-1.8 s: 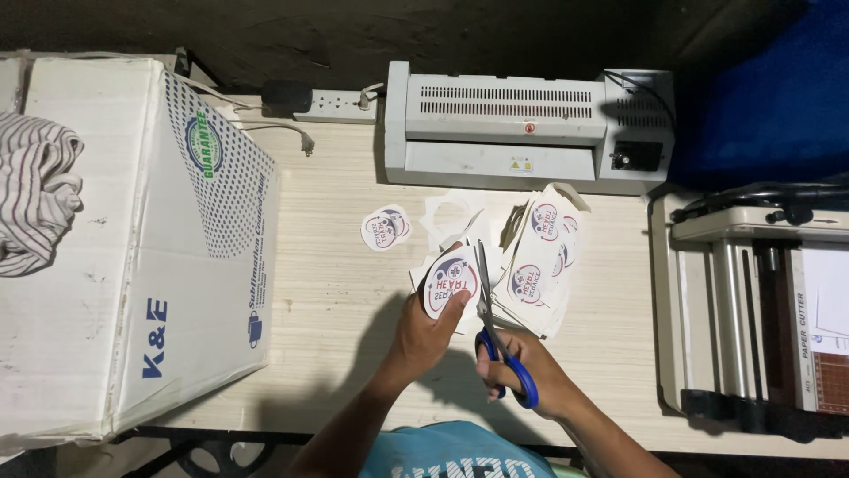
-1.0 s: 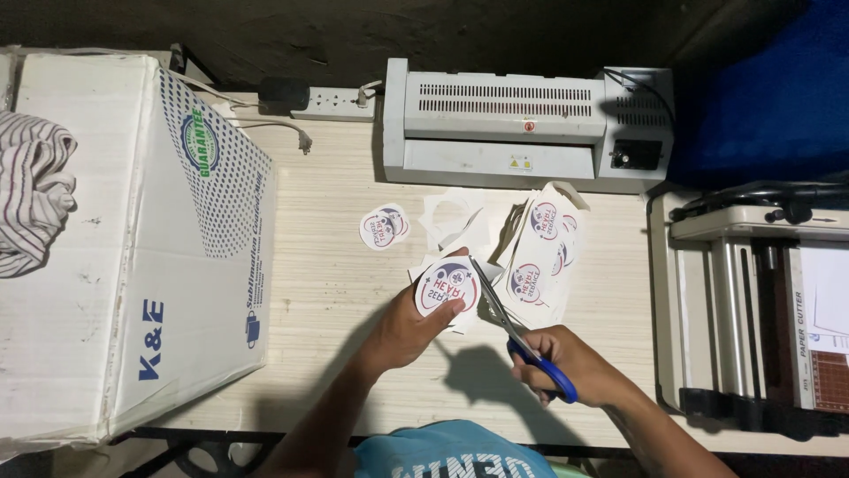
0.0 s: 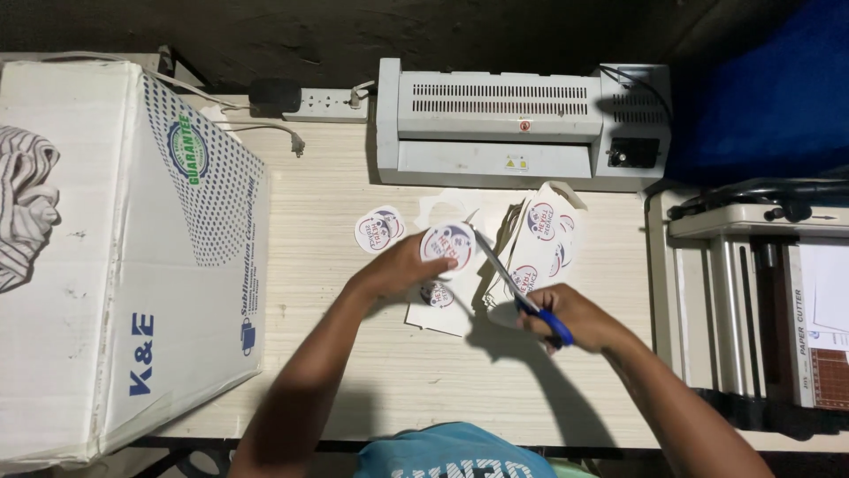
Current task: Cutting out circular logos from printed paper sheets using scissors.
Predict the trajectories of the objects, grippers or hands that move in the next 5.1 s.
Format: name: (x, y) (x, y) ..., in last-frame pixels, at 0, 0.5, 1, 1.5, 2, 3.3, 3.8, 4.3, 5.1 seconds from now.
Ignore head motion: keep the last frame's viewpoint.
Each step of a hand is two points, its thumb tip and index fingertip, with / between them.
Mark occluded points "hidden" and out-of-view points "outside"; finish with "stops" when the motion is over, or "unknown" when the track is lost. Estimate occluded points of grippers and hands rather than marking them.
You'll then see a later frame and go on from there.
blue-handled scissors: (524, 297) (520, 286) (501, 334) (491, 358) (546, 351) (585, 325) stops
round cut-out logo: (447, 247) (393, 223) (360, 239) stops
white paper offcut with round hole: (435, 292) (435, 292) (435, 292) (437, 280) (430, 213) (431, 220) stops
left hand: (456, 266)/(453, 247) (405, 229)/(401, 221) (397, 278)/(385, 261) (422, 294)/(426, 290) (413, 230)/(403, 210) (449, 320)/(433, 289) stops
right hand: (522, 328)/(527, 327) (509, 315)/(519, 316) (486, 360)/(500, 363) (485, 389)/(504, 383) (515, 378)/(532, 343) (563, 334)/(592, 326) stops

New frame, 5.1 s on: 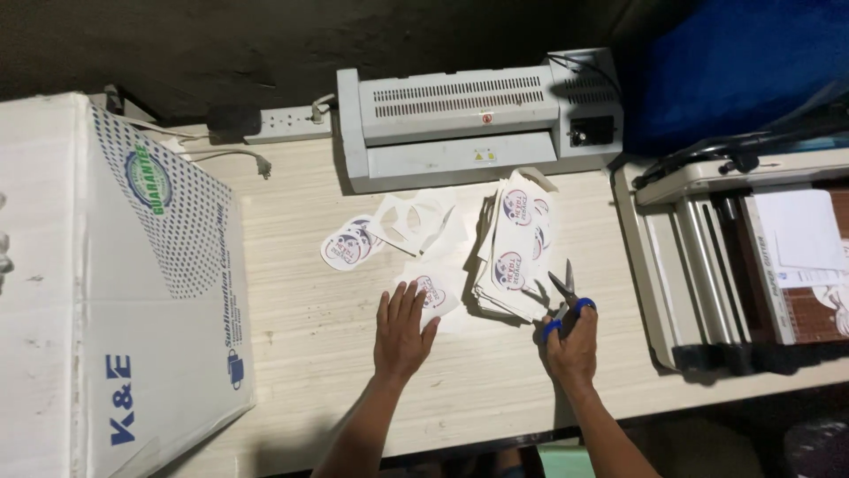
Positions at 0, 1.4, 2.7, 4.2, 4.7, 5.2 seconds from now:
blue-handled scissors: (569, 303) (562, 306) (504, 346) (447, 363) (439, 362) (437, 369)
square paper sheet with logo: (430, 293) (430, 293) (432, 323) (397, 283) (391, 284) (389, 291)
left hand: (436, 315)/(421, 289) (434, 318)/(419, 292) (415, 343)/(417, 329) (408, 303)/(412, 294) (403, 302)/(412, 298) (407, 309)/(412, 300)
right hand: (548, 318)/(579, 303) (547, 322)/(580, 302) (479, 363)/(489, 357) (421, 394)/(430, 382) (416, 390)/(426, 393) (415, 399)/(425, 399)

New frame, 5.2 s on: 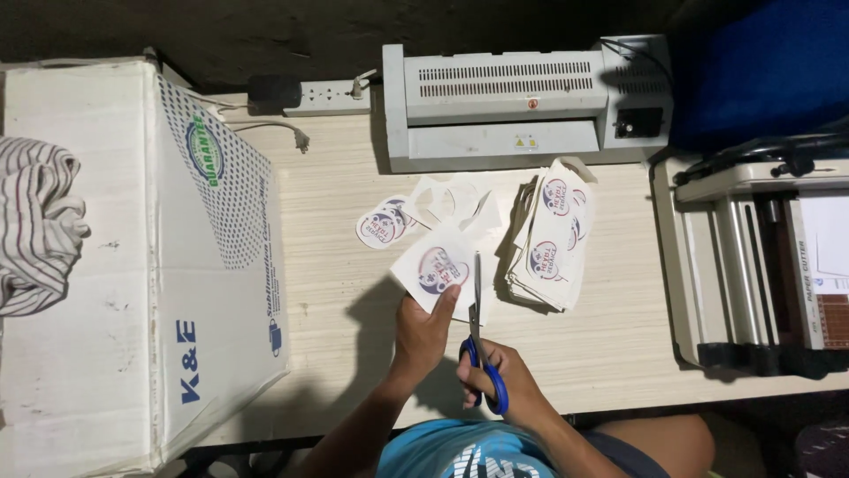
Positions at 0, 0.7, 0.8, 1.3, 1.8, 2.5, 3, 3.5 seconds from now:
blue-handled scissors: (479, 345) (479, 339) (478, 341) (476, 359) (490, 374) (499, 388) (492, 379) (492, 362)
square paper sheet with logo: (436, 270) (439, 279) (437, 282) (431, 296) (433, 307) (434, 327) (436, 324) (440, 318)
left hand: (455, 287)/(457, 279) (458, 301)/(461, 295) (456, 303)/(458, 295) (449, 318)/(452, 305) (452, 333)/(456, 317) (447, 349)/(458, 332) (445, 347)/(454, 334) (448, 341)/(455, 326)
right hand: (458, 372)/(466, 372) (456, 364)/(462, 366) (458, 367)/(462, 369) (457, 385)/(464, 389) (481, 407)/(485, 407) (492, 422)/(502, 426) (480, 415)/(492, 415) (481, 395)/(493, 399)

